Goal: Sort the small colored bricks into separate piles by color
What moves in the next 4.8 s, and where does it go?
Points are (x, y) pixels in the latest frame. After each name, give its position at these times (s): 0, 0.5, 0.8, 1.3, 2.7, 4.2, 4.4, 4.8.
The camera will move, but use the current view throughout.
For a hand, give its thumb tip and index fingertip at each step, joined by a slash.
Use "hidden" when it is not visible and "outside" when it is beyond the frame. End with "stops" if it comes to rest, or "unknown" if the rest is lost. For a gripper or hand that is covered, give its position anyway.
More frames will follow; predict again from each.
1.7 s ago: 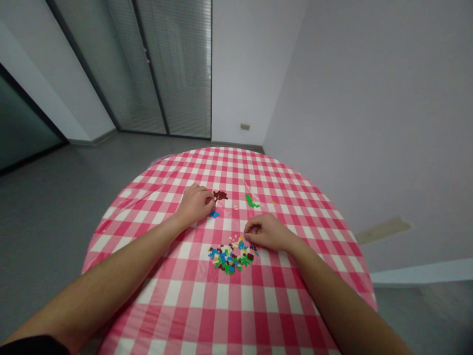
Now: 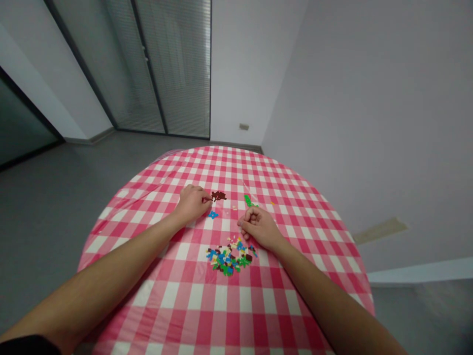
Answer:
tiny pink brick: hidden hidden hidden (238, 230) (232, 219) (227, 232) stops
left hand: (209, 201)/(211, 201) (212, 199)/(211, 200) (203, 198)/(209, 200) (203, 202)/(207, 207) (231, 219)/(231, 223) (223, 232)/(227, 237) stops
right hand: (237, 222)/(247, 221) (238, 221)/(248, 221) (238, 222)/(247, 222) (238, 230)/(242, 230) (234, 221)/(231, 224) (235, 250)/(232, 248) (234, 251)/(231, 249) (236, 248)/(236, 251)

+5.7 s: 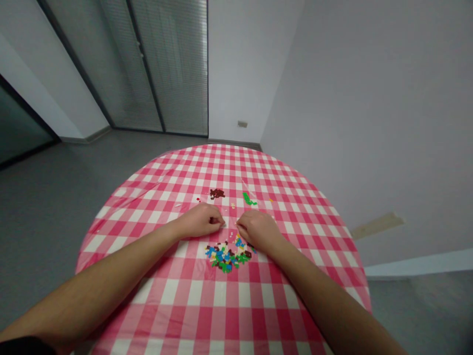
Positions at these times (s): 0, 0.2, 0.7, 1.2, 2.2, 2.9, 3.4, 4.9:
tiny pink brick: (224, 223) (224, 223) (201, 191) (204, 192) hidden hidden hidden hidden
small cream brick: (237, 225) (236, 226) (236, 215) (234, 208) (234, 207) (234, 207) (234, 207) hidden
small blue brick: hidden hidden hidden (208, 253) (208, 253) (209, 249) (212, 249) (211, 209)
small cream brick: hidden hidden hidden hidden hidden (232, 240) (232, 241) (235, 209)
left hand: (217, 225)/(221, 231) (219, 223)/(221, 230) (200, 191)/(201, 192) (202, 194)/(204, 195) (205, 250)/(209, 252) (203, 252)/(212, 250) (206, 250)/(211, 253) (209, 204)/(212, 209)
right hand: (240, 224)/(242, 230) (238, 225)/(237, 228) (239, 218)/(238, 223) (237, 219)/(232, 216) (241, 236)/(234, 240) (240, 242)/(235, 247) (240, 244)/(234, 246) (239, 220)/(235, 216)

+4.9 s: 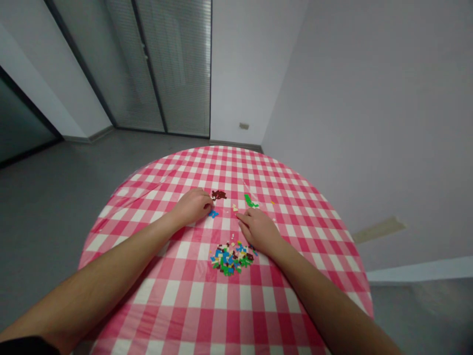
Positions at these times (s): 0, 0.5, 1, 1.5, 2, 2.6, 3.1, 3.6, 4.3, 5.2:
small blue brick: hidden hidden hidden hidden hidden (221, 251) (211, 212) (210, 213) hidden hidden
small blue brick: hidden hidden hidden hidden hidden hidden hidden hidden (222, 253) (228, 224)
left hand: (211, 205)/(213, 210) (213, 206)/(218, 205) (212, 212)/(219, 216) (215, 242)/(217, 247) (216, 256)/(218, 262) (217, 252)/(217, 257) (203, 217)/(204, 222) (200, 217)/(206, 221) (207, 221)/(214, 227) (225, 226)/(226, 227)
right hand: (240, 222)/(237, 218) (234, 242)/(232, 243) (242, 219)/(241, 222) (241, 222)/(240, 224) (245, 217)/(239, 209) (241, 231)/(236, 233) (228, 254)/(224, 252) (229, 255)/(223, 257) (223, 253)/(220, 258) (231, 226)/(229, 224)

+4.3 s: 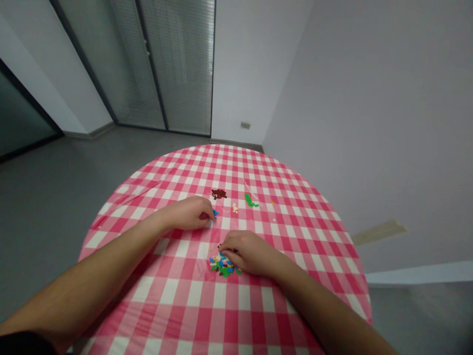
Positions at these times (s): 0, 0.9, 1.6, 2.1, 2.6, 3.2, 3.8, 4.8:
small blue brick: (221, 252) (228, 224) (217, 219) hidden hidden (217, 219) stops
small brown brick: hidden hidden (228, 240) (235, 220) (230, 223) (215, 197) (215, 197) hidden
flat brown brick: hidden (250, 257) (250, 257) (250, 257) (250, 257) (250, 257) (249, 256) (239, 226)
left hand: (207, 220)/(214, 227) (225, 225)/(226, 226) (217, 220)/(218, 226) (224, 223)/(226, 224) (231, 224)/(231, 226) (215, 197)/(215, 199) (214, 201)/(213, 206) (231, 218)/(231, 216)
right hand: (223, 252)/(220, 257) (231, 226)/(229, 224) (229, 238)/(226, 243) (235, 220)/(233, 221) (231, 222)/(238, 219) (241, 235)/(235, 238) (255, 257)/(245, 258) (240, 232)/(237, 233)

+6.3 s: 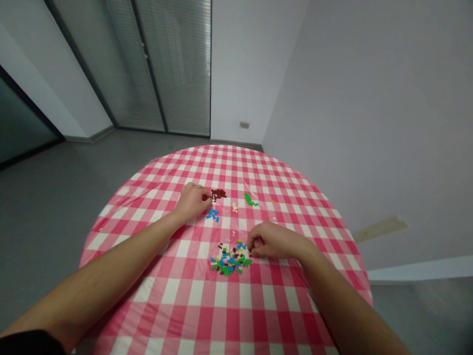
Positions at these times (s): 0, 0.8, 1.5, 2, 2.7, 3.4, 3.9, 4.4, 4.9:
small brown brick: hidden hidden hidden (252, 241) (242, 226) (237, 221) (210, 194) stops
left hand: (209, 198)/(211, 199) (213, 197)/(216, 198) (218, 199)/(219, 200) (207, 192)/(208, 194) (215, 199)/(221, 199) (237, 221)/(237, 221) (210, 195)/(211, 196) stops
right hand: (254, 254)/(249, 253) (258, 254)/(252, 254) (239, 216)/(249, 216) (254, 239)/(252, 239) (241, 227)/(245, 225) (235, 218)/(245, 218) (241, 221)/(246, 217) (261, 239)/(255, 242) (258, 242)/(252, 244)

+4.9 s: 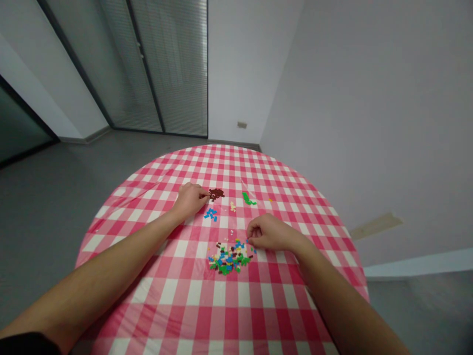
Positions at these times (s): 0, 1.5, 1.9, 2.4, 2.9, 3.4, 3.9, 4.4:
small brown brick: (248, 241) (223, 206) (206, 194) (208, 195) hidden hidden hidden hidden
left hand: (209, 195)/(210, 198) (220, 206)/(222, 208) (204, 196)/(205, 196) (204, 197)/(208, 198) (205, 195)/(210, 195) (208, 201)/(213, 204) (222, 212)/(226, 212) (227, 224)/(227, 226)
right hand: (256, 240)/(251, 243) (236, 214)/(241, 211) (233, 220)/(235, 217) (241, 229)/(236, 229) (245, 248)/(239, 253) (240, 253)/(240, 256) (237, 222)/(240, 223) (239, 232)/(241, 227)

